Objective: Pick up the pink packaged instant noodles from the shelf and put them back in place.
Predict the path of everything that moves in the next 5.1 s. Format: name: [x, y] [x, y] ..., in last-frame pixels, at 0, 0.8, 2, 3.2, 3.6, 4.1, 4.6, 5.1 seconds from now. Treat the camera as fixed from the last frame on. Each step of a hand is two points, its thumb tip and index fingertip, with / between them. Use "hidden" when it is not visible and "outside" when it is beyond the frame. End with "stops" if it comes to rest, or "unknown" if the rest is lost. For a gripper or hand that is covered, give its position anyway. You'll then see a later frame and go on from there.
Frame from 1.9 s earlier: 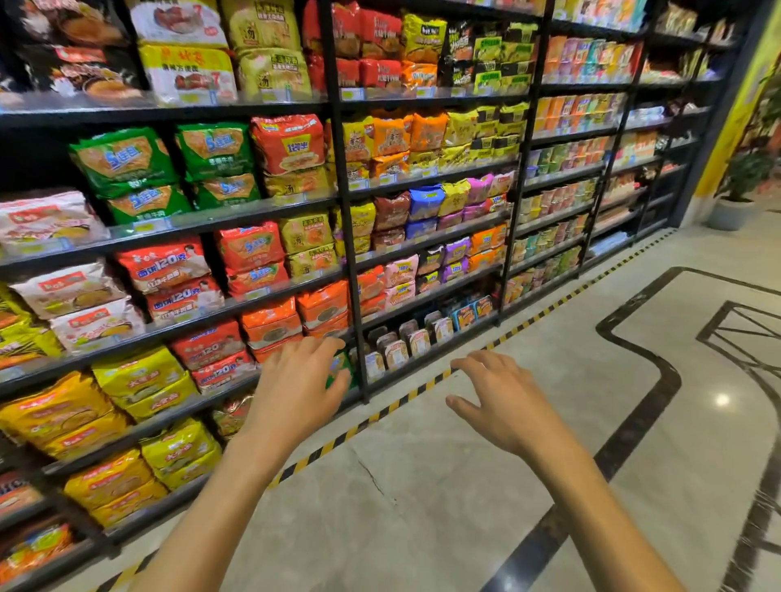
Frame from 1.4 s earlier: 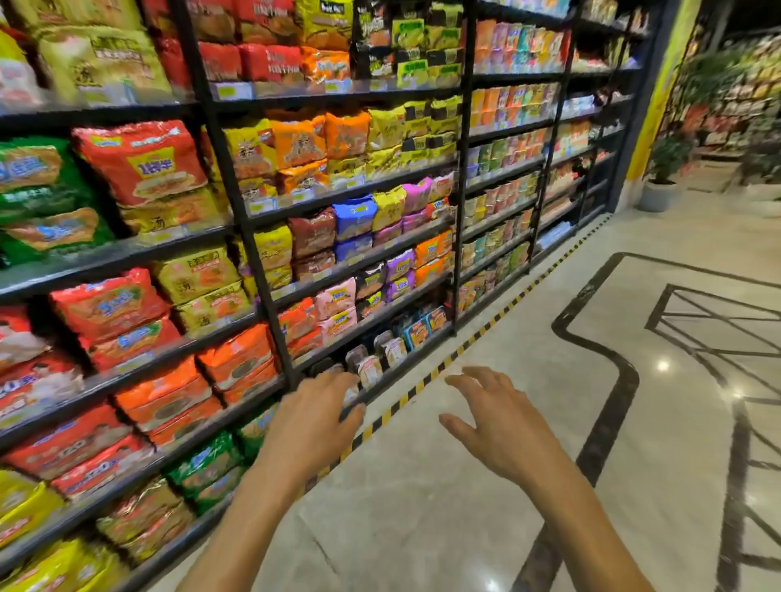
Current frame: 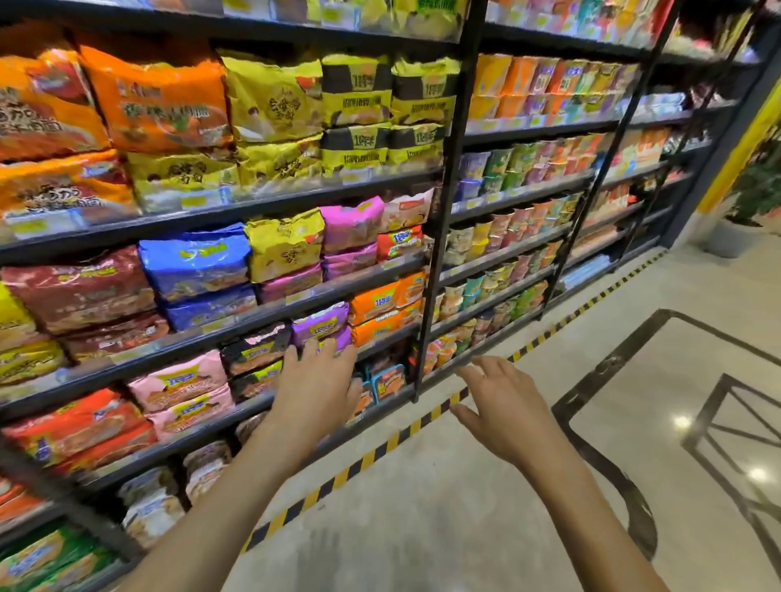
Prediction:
pale pink instant noodle multipack: [406, 211] [406, 211] [406, 211] [408, 208] [413, 209] [420, 209] [434, 209] [436, 195]
left hand: [359, 377]/[351, 349] [448, 274]/[433, 264] [406, 226]/[387, 206] [403, 223]/[385, 202] [410, 230]/[393, 208] [418, 224]/[393, 205] [429, 230]/[403, 212] [433, 222]/[408, 196]
right hand: [451, 400]/[457, 366] [508, 269]/[501, 256] [436, 222]/[440, 199] [416, 219]/[428, 191] [422, 224]/[434, 194] [431, 219]/[438, 192] [449, 213]/[453, 192] [455, 215]/[457, 177]

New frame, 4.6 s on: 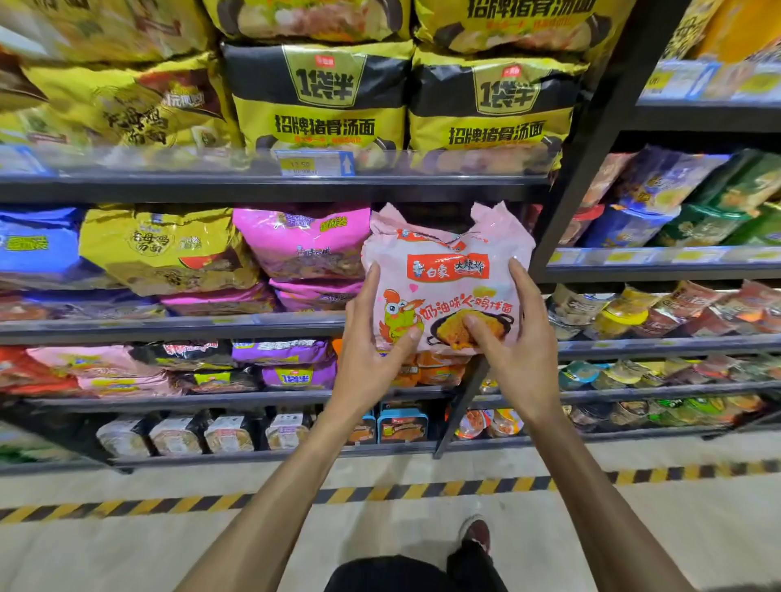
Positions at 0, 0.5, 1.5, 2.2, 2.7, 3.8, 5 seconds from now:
pale pink instant noodle multipack: [445, 284] [371, 295] hidden hidden hidden hidden hidden
left hand: [416, 327]/[374, 268] [338, 363]/[253, 288] unknown
right hand: [468, 313]/[513, 260] [419, 365]/[461, 264] unknown

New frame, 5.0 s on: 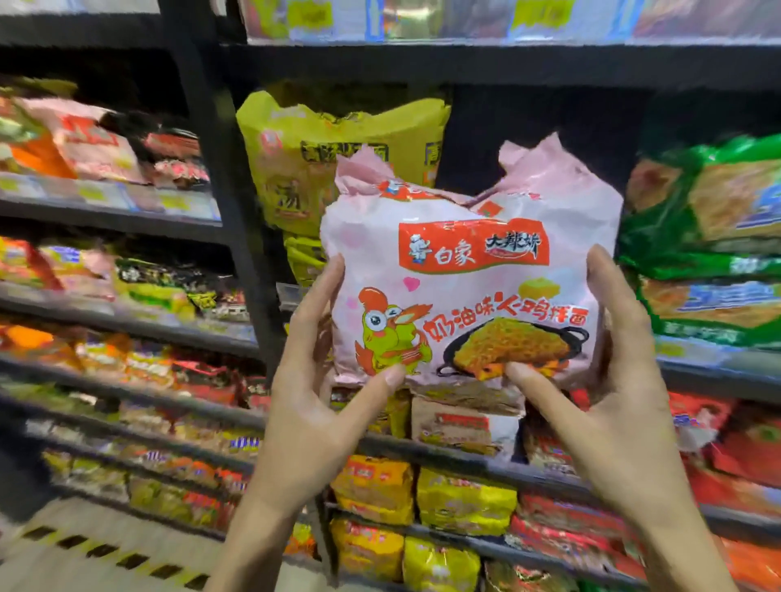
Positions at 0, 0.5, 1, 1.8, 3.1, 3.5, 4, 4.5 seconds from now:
pale pink instant noodle multipack: [470, 275] [564, 209] [547, 192] [530, 193] [523, 186] [527, 187] [522, 184] [518, 183]
left hand: [395, 369]/[343, 262] [468, 282]/[424, 177] [466, 256]/[446, 168] [464, 245]/[447, 176] [463, 228]/[452, 168] [465, 237]/[454, 171] [474, 252]/[458, 172] [467, 279]/[459, 213]
right hand: [515, 374]/[599, 257] [585, 302]/[706, 191] [587, 279]/[677, 181] [575, 262]/[626, 185] [568, 242]/[631, 163] [569, 245]/[629, 168] [579, 256]/[632, 164] [577, 311]/[599, 242]

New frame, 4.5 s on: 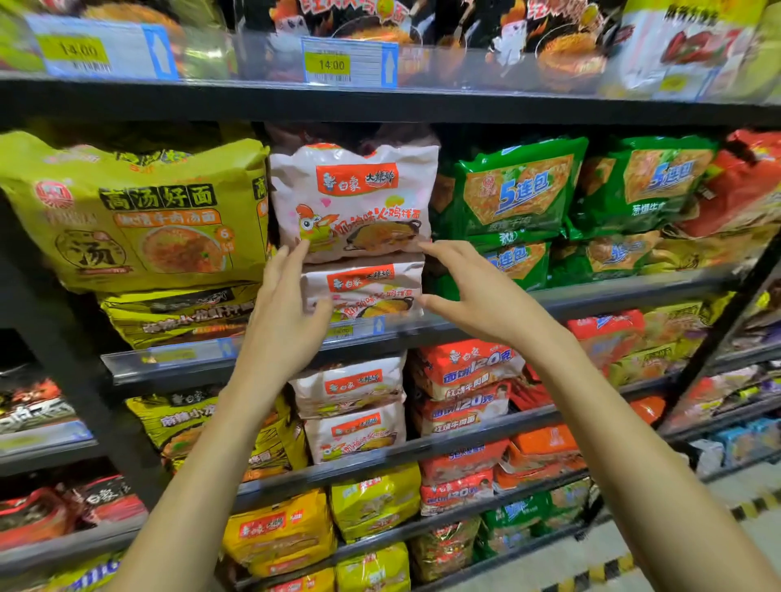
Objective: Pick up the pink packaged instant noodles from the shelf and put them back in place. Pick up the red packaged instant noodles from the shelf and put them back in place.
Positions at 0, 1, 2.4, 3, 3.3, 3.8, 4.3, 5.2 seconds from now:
red instant noodle multipack: [736, 186] [736, 186] [736, 186] [736, 186] [736, 186] [731, 182] [735, 182] outside
left hand: [327, 293]/[303, 236] [588, 419]/[545, 364] outside/[769, 304] [768, 262]/[766, 216] [756, 234]/[768, 180] [734, 224]/[755, 171] [732, 225]/[767, 169] outside
right hand: [419, 296]/[419, 239] outside/[752, 393] outside outside outside [762, 222]/outside [764, 219]/outside outside

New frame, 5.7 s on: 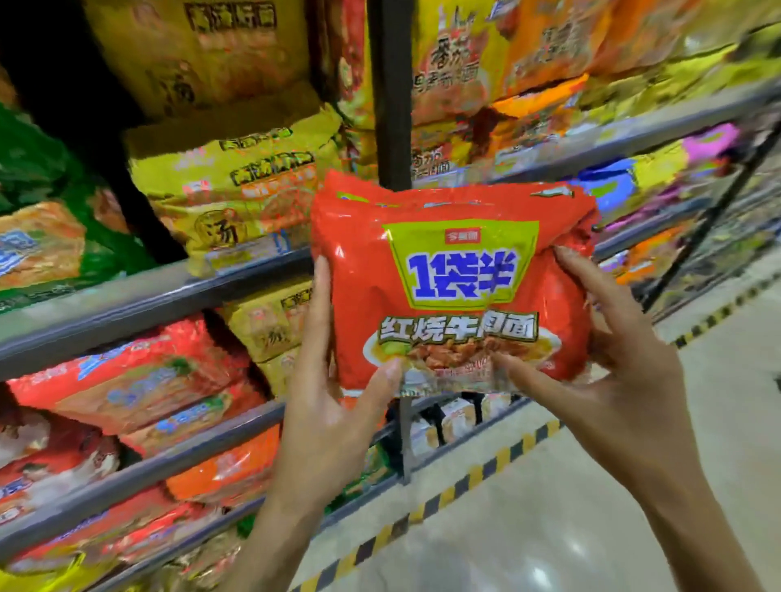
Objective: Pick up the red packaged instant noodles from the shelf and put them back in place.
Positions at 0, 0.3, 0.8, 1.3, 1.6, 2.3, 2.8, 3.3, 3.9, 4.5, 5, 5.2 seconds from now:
red instant noodle multipack: [454, 290] [621, 319] outside outside outside outside outside outside [765, 139] [743, 138] [743, 139] [734, 142]
left hand: [392, 353]/[318, 264] [546, 361]/[500, 275] outside/[757, 317] outside outside outside outside outside/[778, 161] [748, 178]/[753, 146] [726, 169]/[735, 134] [725, 166]/[732, 134] [715, 170]/[722, 139]
right hand: [499, 382]/[551, 260] [652, 397]/[724, 304] outside outside outside outside outside outside [773, 170]/outside [746, 159]/[773, 124] [750, 155]/[772, 127] [744, 157]/[765, 127]

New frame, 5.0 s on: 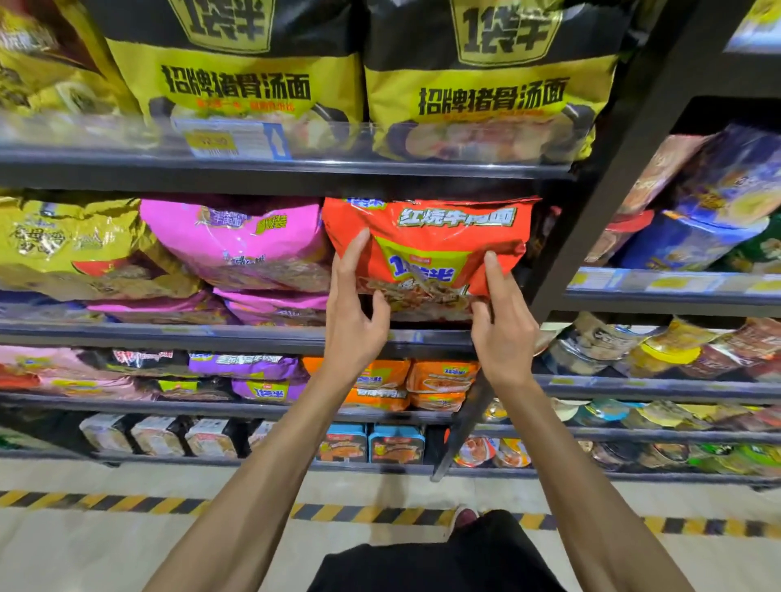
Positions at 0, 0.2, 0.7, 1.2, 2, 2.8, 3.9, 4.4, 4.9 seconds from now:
red instant noodle multipack: [427, 254] [427, 253] [425, 248] [428, 239] [426, 243] [425, 258] [420, 237] [421, 243] [428, 236]
left hand: [374, 294]/[361, 231] [376, 292]/[361, 234] [389, 266]/[371, 216] [383, 260]/[371, 214] [373, 287]/[363, 226] [366, 309]/[359, 248] [384, 285]/[365, 224] [376, 297]/[364, 223] [397, 288]/[375, 219]
right hand: [482, 297]/[496, 253] [479, 294]/[494, 248] [476, 273]/[493, 220] [477, 272]/[500, 226] [463, 275]/[496, 225] [458, 293]/[498, 249] [458, 252]/[483, 228] [460, 273]/[481, 231] [475, 248]/[487, 231]

